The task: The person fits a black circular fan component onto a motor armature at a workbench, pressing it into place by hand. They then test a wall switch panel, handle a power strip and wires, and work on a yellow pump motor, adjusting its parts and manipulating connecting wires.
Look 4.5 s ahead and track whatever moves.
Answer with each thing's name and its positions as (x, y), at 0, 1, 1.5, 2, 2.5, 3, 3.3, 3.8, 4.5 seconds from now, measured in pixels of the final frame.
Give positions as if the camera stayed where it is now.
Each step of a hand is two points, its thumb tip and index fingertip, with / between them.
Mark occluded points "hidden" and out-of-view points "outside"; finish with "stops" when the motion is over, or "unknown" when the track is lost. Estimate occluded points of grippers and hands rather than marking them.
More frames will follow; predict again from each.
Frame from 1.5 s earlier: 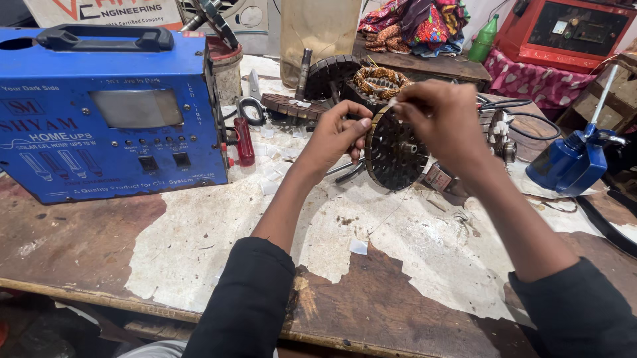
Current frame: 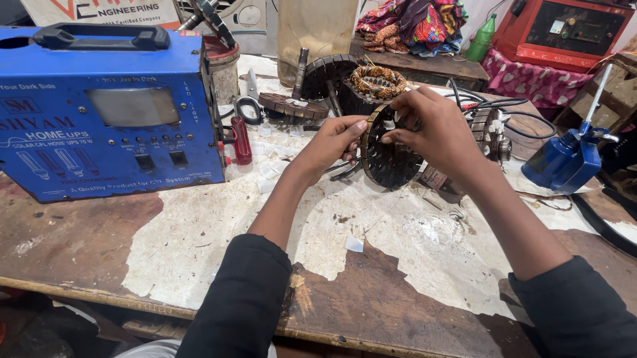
small white insulation paper piece: hidden (349, 118) (350, 97) (363, 115) hidden hidden hidden hidden hidden
left hand: (366, 123)/(379, 123) (348, 113)/(353, 103) (349, 99)/(360, 86) (363, 114)/(379, 103) (367, 120)/(380, 108) (367, 126)/(361, 131) (369, 124)/(370, 143) (387, 137)/(370, 140) (382, 133)/(369, 134)
right hand: (388, 140)/(396, 109) (393, 112)/(385, 96) (371, 120)/(375, 103) (372, 118)/(369, 105) (377, 119)/(374, 105) (386, 132)/(380, 123) (389, 136)/(384, 129) (382, 142)/(383, 117) (382, 179)/(375, 99)

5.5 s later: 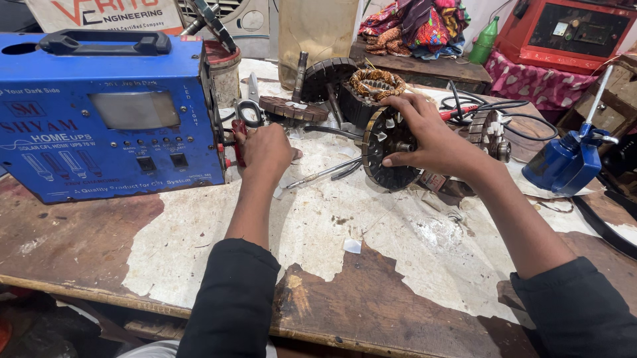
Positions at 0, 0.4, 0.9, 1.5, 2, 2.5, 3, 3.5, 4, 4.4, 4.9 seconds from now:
left hand: (300, 155)/(282, 153) (300, 163)/(290, 153) (323, 138)/(320, 135) (356, 121)/(353, 115) (362, 131)/(356, 112) (381, 147)/(379, 142) (384, 137)/(383, 134) (366, 116)/(365, 109) (370, 123)/(370, 117) (366, 122)/(368, 118) (329, 121)/(324, 129)
right hand: (382, 168)/(382, 102) (381, 167)/(380, 101) (374, 170)/(376, 96) (363, 142)/(368, 100) (372, 143)/(367, 123) (388, 135)/(390, 129) (399, 136)/(401, 129) (381, 134)/(389, 128) (380, 131)/(386, 123) stops

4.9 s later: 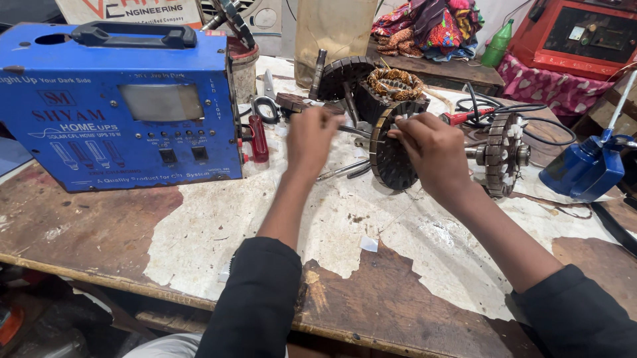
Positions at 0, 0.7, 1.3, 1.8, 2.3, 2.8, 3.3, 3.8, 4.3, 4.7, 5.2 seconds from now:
small white insulation paper piece: hidden hidden (367, 116) (382, 129) (388, 126) hidden hidden hidden hidden hidden hidden
left hand: (343, 120)/(337, 128) (283, 147)/(277, 138) (364, 113)/(366, 115) (376, 125)/(377, 123) (375, 126)/(379, 121) (381, 137)/(386, 120) (382, 137)/(386, 120) (377, 128)/(383, 119) (275, 145)/(275, 144) (269, 142)/(269, 137) (334, 111)/(327, 102)
right hand: (392, 134)/(397, 123) (371, 164)/(384, 125) (389, 140)/(411, 99) (380, 141)/(385, 117) (392, 130)/(392, 125) (399, 135)/(398, 129) (402, 130)/(400, 125) (401, 130)/(402, 101) (392, 140)/(399, 132) (389, 142)/(392, 130) (386, 121)/(391, 102)

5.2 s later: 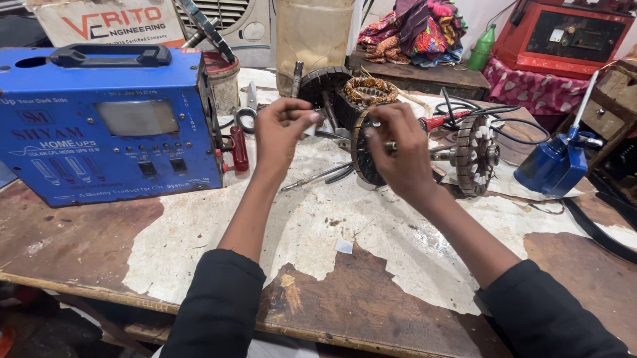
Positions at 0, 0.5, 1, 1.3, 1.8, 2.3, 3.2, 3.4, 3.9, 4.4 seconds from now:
small white insulation paper piece: (312, 127) (342, 137) (376, 129) (379, 132) (373, 131) (371, 134) (369, 132) (371, 135) (370, 140) (373, 145)
left hand: (316, 119)/(309, 110) (343, 125)/(342, 118) (347, 128)/(352, 114) (362, 145)/(363, 131) (362, 146)/(367, 132) (343, 128)/(343, 120) (360, 139)/(358, 118) (360, 139)/(358, 119) (372, 144)/(360, 110) (366, 145)/(358, 113)
right hand: (365, 127)/(369, 109) (333, 149)/(346, 126) (377, 129)/(374, 119) (381, 134)/(379, 124) (373, 133)/(380, 129) (373, 133)/(373, 124) (378, 131)/(375, 131) (379, 136)/(378, 134) (382, 136)/(377, 136) (380, 155)/(365, 135)

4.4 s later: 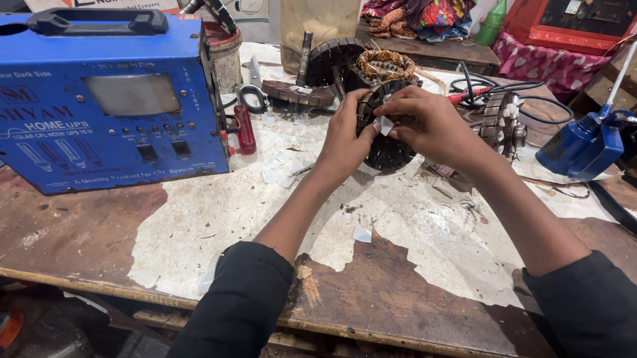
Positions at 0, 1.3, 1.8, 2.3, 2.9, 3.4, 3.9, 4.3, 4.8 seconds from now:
left hand: (377, 125)/(369, 90) (369, 117)/(371, 100) (364, 112)/(374, 100) (366, 113)/(375, 100) (366, 113)/(374, 100) (368, 112)/(376, 105) (380, 121)/(368, 119) (324, 97)/(312, 99) (289, 167)/(287, 148)
right hand: (392, 135)/(378, 114) (392, 116)/(388, 111) (388, 107)/(380, 103) (388, 114)/(382, 107) (386, 112)/(385, 106) (379, 118)/(382, 99) (373, 164)/(368, 87) (378, 151)/(403, 75) (374, 155)/(400, 77)

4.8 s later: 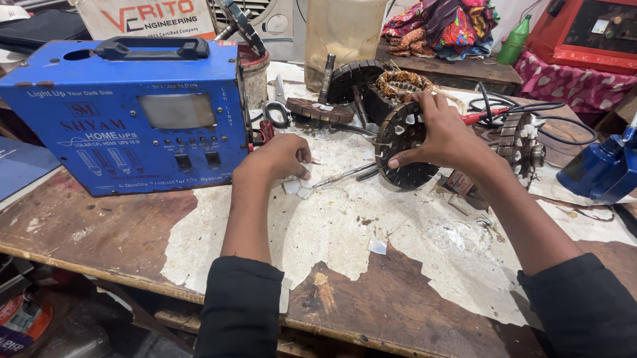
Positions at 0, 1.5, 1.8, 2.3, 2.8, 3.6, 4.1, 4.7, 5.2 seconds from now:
black slotted stator disc: (408, 145) (390, 148) (390, 146) (401, 146) (402, 146) (392, 147) (389, 149) (394, 145) (392, 142)
left hand: (307, 180)/(306, 161) (374, 127)/(376, 105) (370, 172)/(363, 140) (379, 150)/(381, 152) (375, 138)/(385, 147) (389, 156)/(376, 148) (384, 153)/(373, 144) (366, 122)/(376, 141) (372, 132)/(359, 116)
right hand: (392, 170)/(418, 95) (383, 126)/(378, 118) (390, 128)/(388, 124) (392, 158)/(393, 152) (392, 152)/(392, 148) (394, 190)/(372, 105) (395, 189)/(373, 108) (394, 189)/(384, 102) (388, 189)/(422, 105)

